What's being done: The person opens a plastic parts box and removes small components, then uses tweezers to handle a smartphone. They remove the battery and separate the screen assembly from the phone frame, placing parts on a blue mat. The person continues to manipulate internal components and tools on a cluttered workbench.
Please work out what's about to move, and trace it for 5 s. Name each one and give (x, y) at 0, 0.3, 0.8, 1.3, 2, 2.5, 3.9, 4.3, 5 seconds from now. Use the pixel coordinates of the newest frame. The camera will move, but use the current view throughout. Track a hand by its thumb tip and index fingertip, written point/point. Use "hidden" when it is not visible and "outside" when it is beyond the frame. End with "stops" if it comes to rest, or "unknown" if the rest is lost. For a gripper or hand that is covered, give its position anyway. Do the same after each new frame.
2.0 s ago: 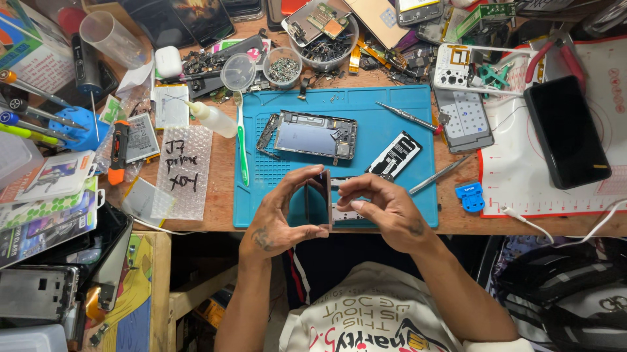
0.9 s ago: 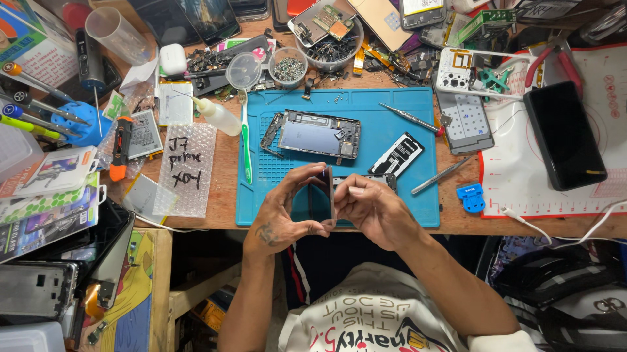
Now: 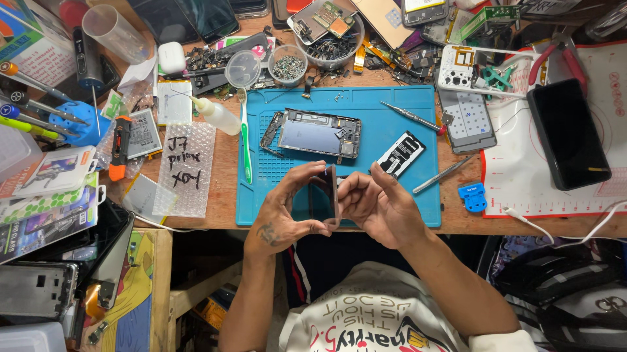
phone screen panel with green-lined back: (322, 197) (322, 196) (323, 194) (324, 195) (321, 195) (323, 196) (288, 176) (253, 171) (198, 186)
left hand: (329, 237)/(323, 171) (328, 237)/(322, 171) (331, 237)/(322, 168) (330, 235)/(322, 169) (329, 237)/(321, 169) (330, 235)/(322, 170) (295, 216)/(295, 157) (234, 187)/(270, 155) (196, 189)/(207, 180)
right hand: (381, 164)/(343, 194) (390, 160)/(343, 192) (370, 181)/(354, 190) (386, 173)/(349, 203) (395, 166)/(350, 189) (400, 162)/(343, 190) (419, 166)/(377, 183) (412, 178)/(380, 188) (408, 185)/(379, 194)

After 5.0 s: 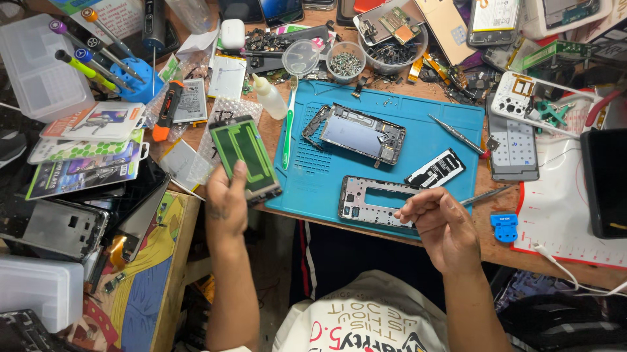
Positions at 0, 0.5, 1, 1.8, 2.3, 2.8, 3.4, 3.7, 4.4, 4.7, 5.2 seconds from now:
phone screen panel with green-lined back: (245, 159) (218, 140) (217, 139) (224, 140) stops
silver phone midframe with rectangular cutout: (382, 204) (382, 204) (377, 208) (383, 203) (384, 210) (383, 205) (379, 202) (374, 201) (343, 198) (343, 202) (335, 194)
opened phone housing with blue-grey interior: (362, 135) (362, 135) (362, 135) (362, 135) (362, 135) (362, 135) (362, 135) (362, 135) (362, 135) (371, 133) (377, 125)
left hand: (240, 162)/(250, 156) (207, 138)/(199, 128) (214, 149)/(193, 139) (340, 202)/(340, 179) (342, 209)/(338, 194) (335, 194)/(339, 199) (348, 220)/(337, 174) (363, 222)/(370, 192) (339, 210)/(339, 192) (337, 211)/(339, 199) (320, 210)/(300, 186)
right hand: (452, 200)/(418, 203) (408, 221)/(419, 196) (387, 235)/(395, 189) (385, 228)/(413, 181) (386, 235)/(416, 192) (381, 234)/(420, 190) (381, 235)/(420, 196) (374, 234)/(417, 192) (409, 181)/(419, 148) (393, 175)/(400, 121) (399, 166)/(416, 110)

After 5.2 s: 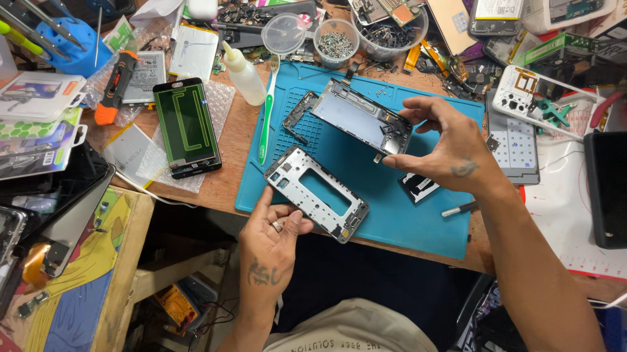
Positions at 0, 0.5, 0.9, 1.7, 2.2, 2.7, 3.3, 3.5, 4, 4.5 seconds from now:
silver phone midframe with rectangular cutout: (316, 195) (308, 174) stops
opened phone housing with blue-grey interior: (362, 118) (376, 119) (372, 123) (451, 131) (450, 123) (455, 126) stops
small flex cable component: (378, 158) (390, 164) (388, 169) (371, 170) (379, 182) (382, 184) (380, 182) (384, 191) (388, 195) (389, 213)
left hand: (298, 212)/(276, 184) (318, 231)/(306, 204) (390, 174)/(391, 173) (365, 177)/(367, 180) (371, 188)/(372, 193) (375, 190)/(374, 193) (376, 192)/(378, 196) (378, 198)/(383, 201) (386, 200)/(386, 202) (395, 199)/(382, 207)
right hand: (386, 164)/(405, 103) (401, 172)/(423, 111) (403, 181)/(420, 118) (453, 175)/(503, 136) (420, 197)/(450, 148) (404, 200)/(424, 152) (404, 206)/(414, 167) (392, 208)/(394, 186) (386, 207)/(393, 196) (400, 213)/(398, 205)

